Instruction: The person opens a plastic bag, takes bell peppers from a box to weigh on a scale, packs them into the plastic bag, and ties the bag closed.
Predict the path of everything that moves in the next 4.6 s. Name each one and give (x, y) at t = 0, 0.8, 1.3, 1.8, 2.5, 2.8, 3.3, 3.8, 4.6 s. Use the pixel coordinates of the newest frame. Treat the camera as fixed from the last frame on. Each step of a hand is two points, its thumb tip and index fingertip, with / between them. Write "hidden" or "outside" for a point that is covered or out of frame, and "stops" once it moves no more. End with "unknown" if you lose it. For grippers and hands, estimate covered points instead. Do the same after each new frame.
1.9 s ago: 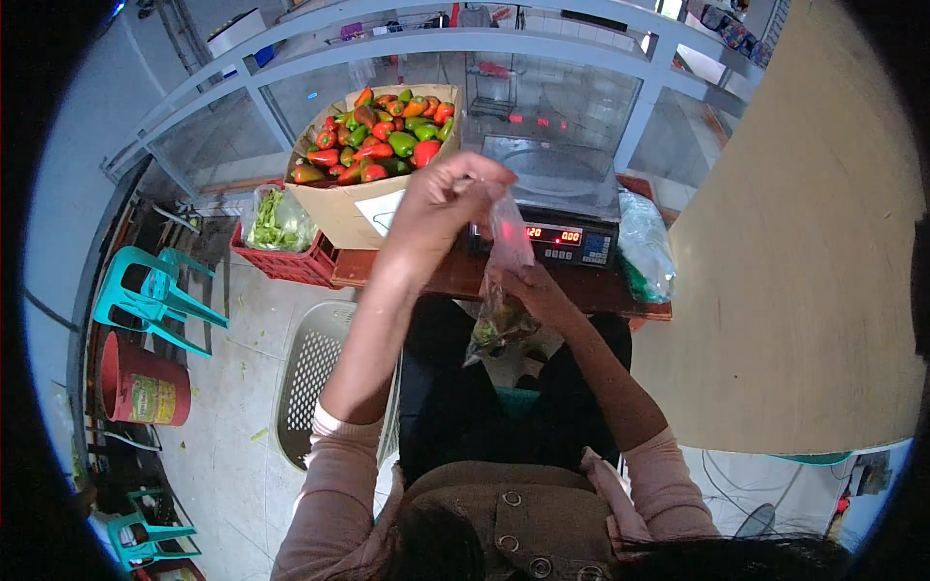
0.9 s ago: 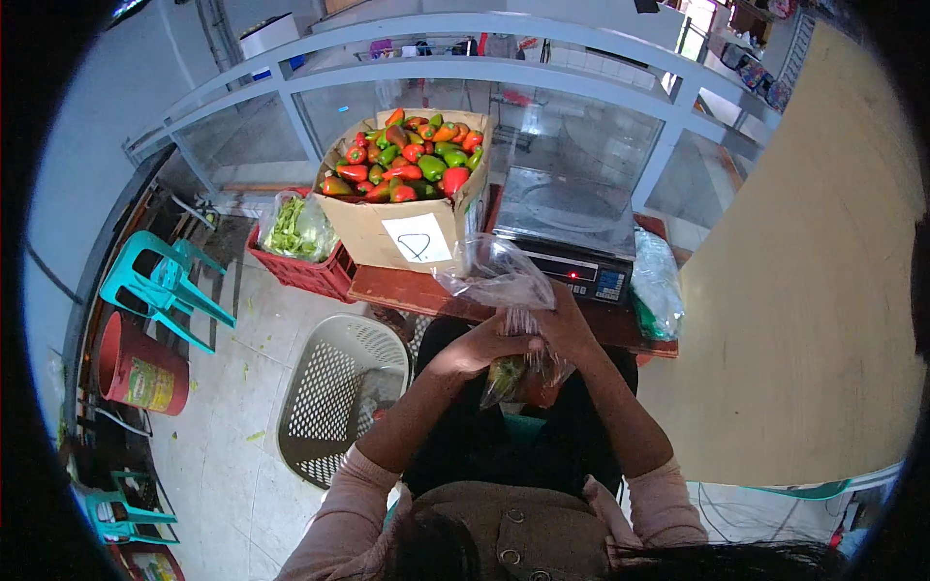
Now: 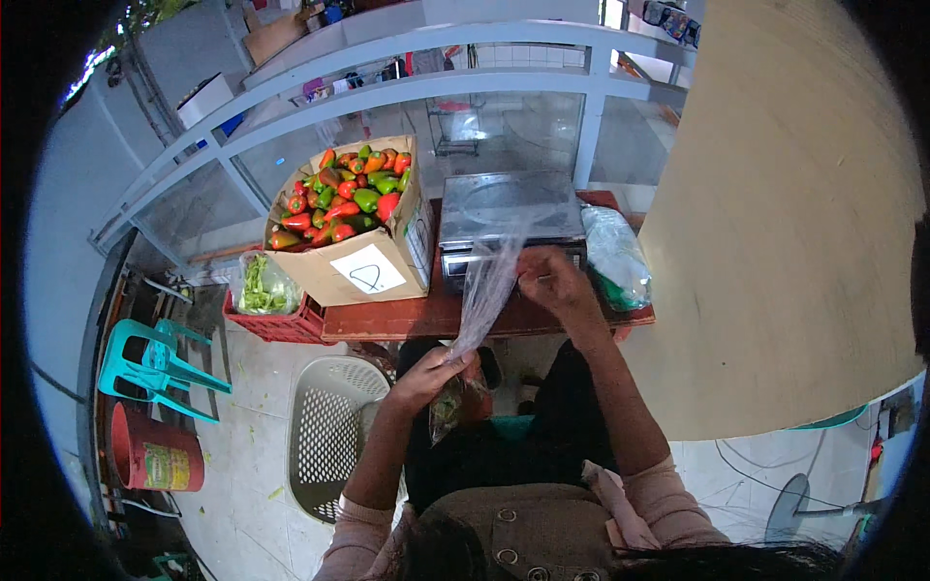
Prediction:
clear plastic bag of bell peppers: (462, 395) (466, 401) (492, 401) (500, 397) (498, 403) (488, 398) (493, 398) (497, 397) (520, 333)
left hand: (469, 353)/(469, 373) (471, 356)/(474, 377) (505, 358)/(507, 376) (514, 356)/(522, 363) (511, 364)/(518, 370) (504, 362)/(506, 371) (508, 363)/(505, 375) (510, 366)/(511, 358) (527, 312)/(536, 292)
right hand: (528, 277)/(527, 266) (539, 277)/(533, 286) (578, 275)/(564, 274) (636, 306)/(634, 293) (578, 315)/(570, 306) (634, 285)/(630, 280) (568, 314)/(570, 317) (516, 355)/(503, 325) (552, 313)/(558, 315)

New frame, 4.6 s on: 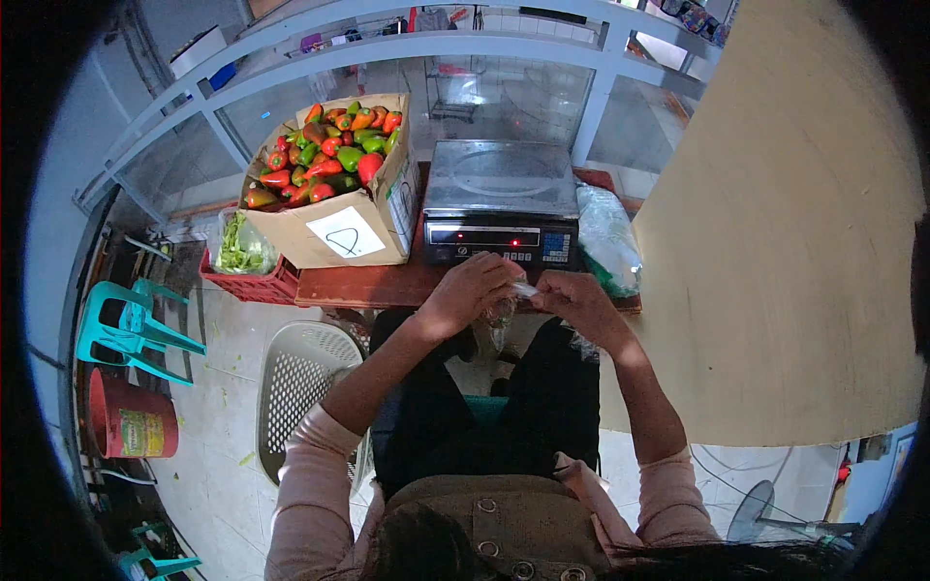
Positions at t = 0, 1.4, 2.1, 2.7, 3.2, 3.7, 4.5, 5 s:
clear plastic bag of bell peppers: (498, 314) (491, 337) (540, 228) (494, 284) (565, 307) (551, 350) (525, 341) (601, 344)
left hand: (508, 292)/(520, 271) (504, 314)/(516, 294) (528, 203)/(513, 195) (499, 250)/(493, 238) (566, 263)/(565, 245) (545, 315)/(542, 297) (526, 312)/(520, 302) (602, 299)/(593, 285)
right hand: (535, 296)/(541, 299) (586, 302)/(582, 294) (512, 256)/(499, 264) (562, 248)/(561, 246) (533, 256)/(517, 250) (565, 279)/(565, 270) (564, 305)/(566, 300) (535, 316)/(552, 293)

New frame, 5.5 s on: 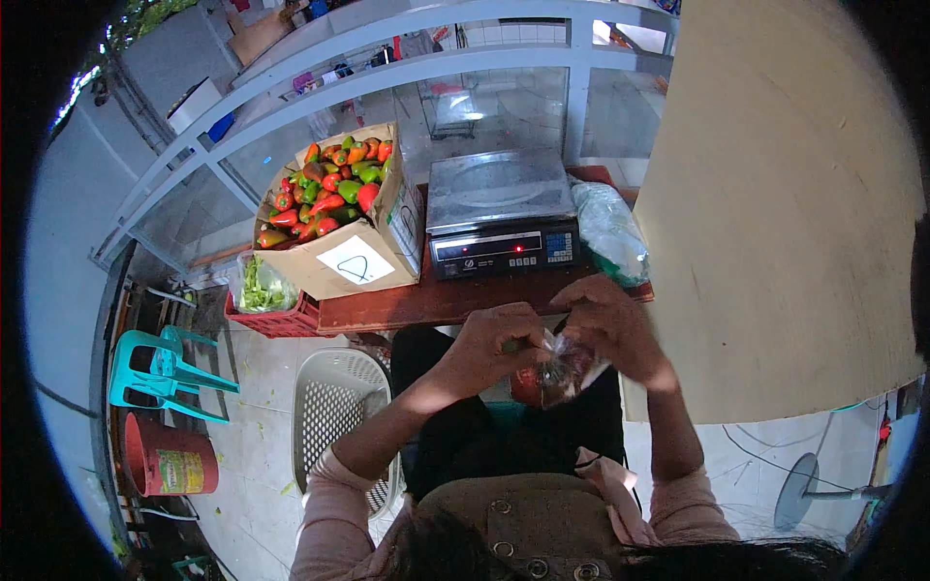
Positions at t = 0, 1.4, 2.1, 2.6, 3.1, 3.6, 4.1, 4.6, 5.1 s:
clear plastic bag of bell peppers: (552, 375) (525, 328) (527, 321) (565, 278) (510, 324) (522, 298) stops
left hand: (543, 348)/(533, 339) (517, 300)/(507, 293) (520, 294)/(511, 285) (533, 252)/(530, 252) (506, 293)/(501, 295) (520, 276)/(514, 273) (512, 273)/(506, 267) (508, 283)/(509, 275) (515, 289)/(519, 274)
right hand: (567, 328)/(568, 323) (526, 291)/(532, 292) (527, 275)/(532, 276) (535, 276)/(524, 265) (519, 293)/(520, 286) (522, 270)/(526, 275) stops

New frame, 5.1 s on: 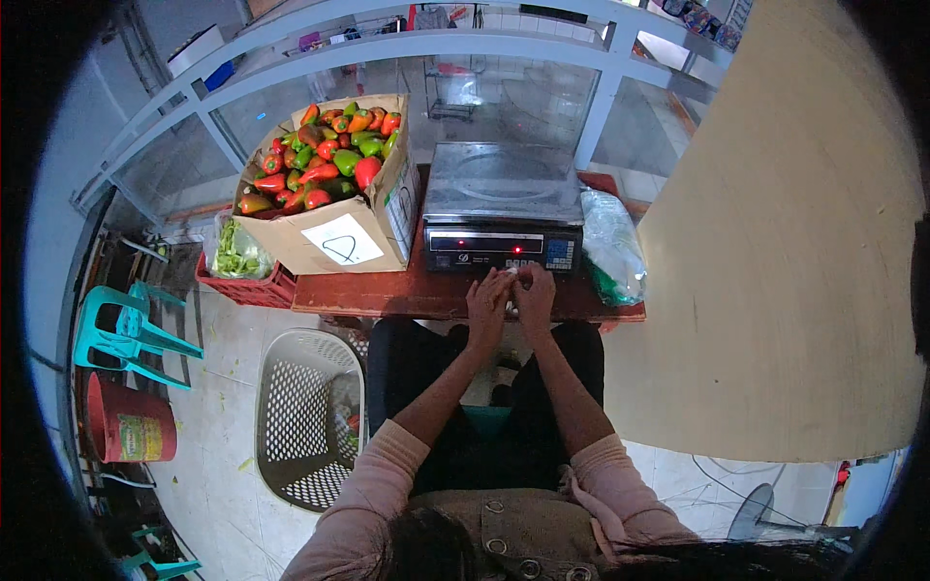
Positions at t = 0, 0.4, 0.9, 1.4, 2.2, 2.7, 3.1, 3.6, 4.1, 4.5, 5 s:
clear plastic bag of bell peppers: (511, 302) (515, 300) (517, 295) (519, 297) (519, 291) (517, 293) (527, 296) (534, 313) (506, 317) (488, 379) (486, 381)
left hand: (504, 289)/(510, 274) (514, 278)/(511, 269) (512, 272)/(509, 267) (508, 271)/(505, 268) (510, 271)/(507, 265) (509, 272)/(509, 264) (519, 283)/(521, 268) (530, 295)/(534, 284) (502, 309)/(502, 289) (498, 350)/(499, 340) (496, 347)/(493, 348)
right hand: (513, 275)/(520, 272) (521, 275)/(528, 273) (517, 269)/(526, 260) (516, 272)/(523, 265) (516, 266)/(524, 262) (518, 271)/(518, 266) (524, 268)/(529, 265) (547, 280)/(551, 284) (520, 301)/(520, 292) (521, 349)/(520, 361) (520, 338)/(523, 356)

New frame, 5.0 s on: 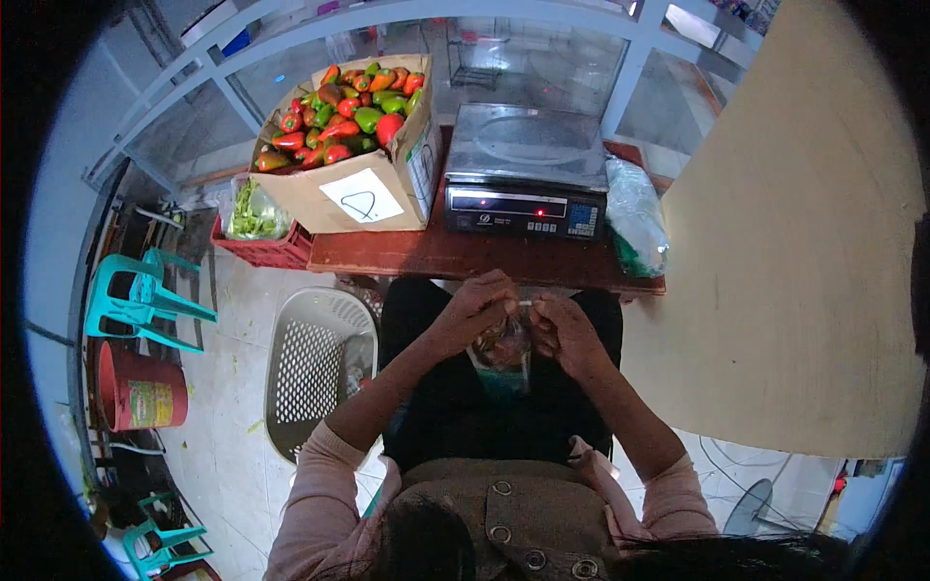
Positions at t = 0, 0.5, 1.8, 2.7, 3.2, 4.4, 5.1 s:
clear plastic bag of bell peppers: (503, 343) (542, 258) (535, 270) (442, 289) (317, 374) (354, 378) (354, 378)
left hand: (515, 308)/(512, 310) (537, 244)/(537, 239) (537, 252)/(534, 247) (439, 290)/(458, 272) (314, 358)/(328, 347) (360, 363)/(363, 361) (383, 328)/(379, 318)
right hand: (540, 301)/(541, 319) (544, 236)/(549, 240) (541, 232)/(540, 244) (474, 300)/(474, 264) (544, 315)/(543, 303) (646, 286)/(648, 281) (613, 215)/(617, 196)

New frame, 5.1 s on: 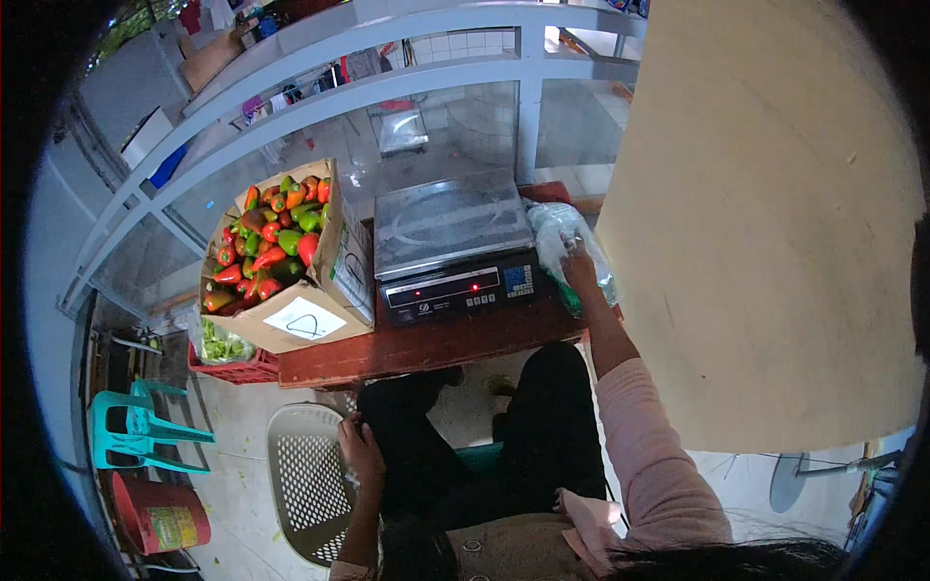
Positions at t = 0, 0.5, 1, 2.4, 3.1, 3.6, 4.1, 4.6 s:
empty clear plastic bag: hidden (581, 252) (595, 271) (543, 264) (432, 379) (421, 391) (422, 386) (427, 376)
left hand: (364, 427)/(358, 418) (362, 423)/(356, 414) (363, 419)/(355, 411) (411, 388)/(425, 374) (377, 352)/(391, 334) (392, 360)/(405, 354) (358, 362)/(367, 369) (366, 334)/(373, 342)
right hand: (560, 254)/(559, 233) (581, 236)/(576, 241) (581, 253)/(580, 240) (534, 259)/(526, 259) (524, 396)/(526, 398) (486, 351)/(471, 342) (463, 328)/(462, 342) (448, 336)/(441, 325)

